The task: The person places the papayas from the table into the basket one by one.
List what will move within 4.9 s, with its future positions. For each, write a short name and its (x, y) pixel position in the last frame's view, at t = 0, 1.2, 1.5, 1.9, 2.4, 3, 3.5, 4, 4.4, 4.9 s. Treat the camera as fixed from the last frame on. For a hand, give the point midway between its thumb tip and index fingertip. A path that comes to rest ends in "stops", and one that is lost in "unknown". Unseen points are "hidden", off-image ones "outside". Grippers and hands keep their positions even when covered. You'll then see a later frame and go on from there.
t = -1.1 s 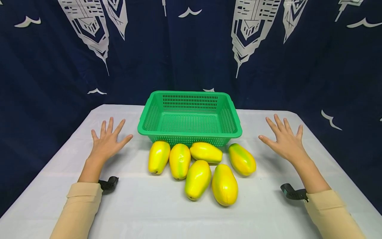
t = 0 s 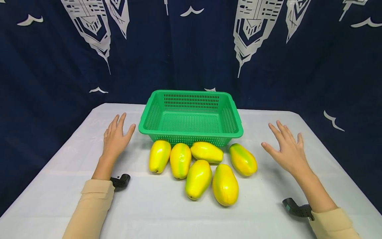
yellow-green papaya: (244, 160) (244, 160) (244, 160) (244, 160) (244, 160) (243, 159) (244, 159) (246, 158) (251, 155) (255, 152)
left hand: (134, 118) (142, 116) (144, 118) (146, 119) (148, 121) stops
right hand: (270, 133) (252, 148) (251, 151) (252, 154) (251, 159) (249, 160) (250, 160) (254, 157) (259, 155) (264, 152)

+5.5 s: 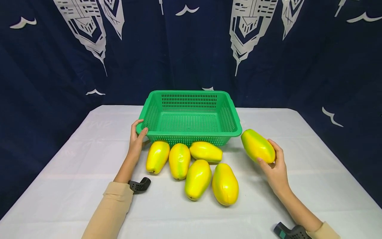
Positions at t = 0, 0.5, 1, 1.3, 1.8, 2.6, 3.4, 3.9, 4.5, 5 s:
yellow-green papaya: (258, 147) (258, 145) (254, 142) (251, 138) (250, 129) (245, 115) (237, 112) (231, 114) (226, 115) (224, 117)
right hand: (267, 149) (267, 148) (263, 145) (260, 141) (260, 132) (255, 118) (247, 113) (240, 115) (235, 117) (231, 119)

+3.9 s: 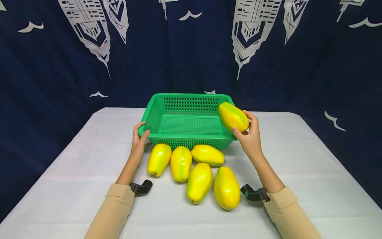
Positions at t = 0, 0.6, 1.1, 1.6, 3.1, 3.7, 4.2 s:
yellow-green papaya: (233, 118) (228, 119) (226, 120) (225, 123) (218, 131) (206, 133) (206, 133)
right hand: (242, 118) (236, 120) (233, 122) (231, 123) (228, 127) stops

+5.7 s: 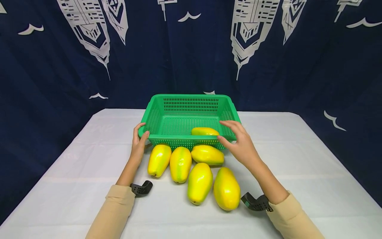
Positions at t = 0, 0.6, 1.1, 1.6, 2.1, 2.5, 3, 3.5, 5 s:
right hand: (223, 130) (222, 146) (225, 158) (227, 169) (229, 176) (228, 182) (226, 186) (225, 189) unknown

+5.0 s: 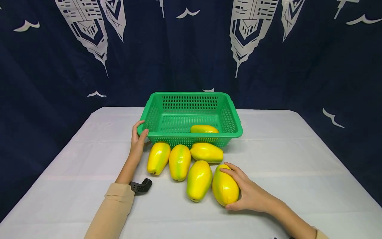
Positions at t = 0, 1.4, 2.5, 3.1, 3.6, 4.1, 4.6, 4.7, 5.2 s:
yellow-green papaya: hidden (228, 178) (226, 165) (226, 160) (227, 151) (226, 139) (226, 129) (226, 127) (225, 123)

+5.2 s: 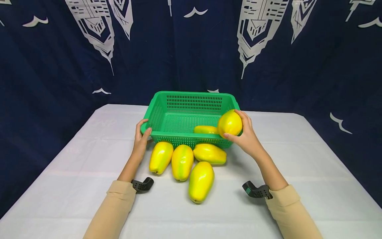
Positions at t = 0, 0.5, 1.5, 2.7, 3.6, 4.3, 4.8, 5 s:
yellow-green papaya: (230, 124) (228, 122) (226, 124) (213, 120) stops
right hand: (234, 121) (232, 118) (227, 121) (234, 121) (233, 126) (231, 134) (225, 146) (221, 152)

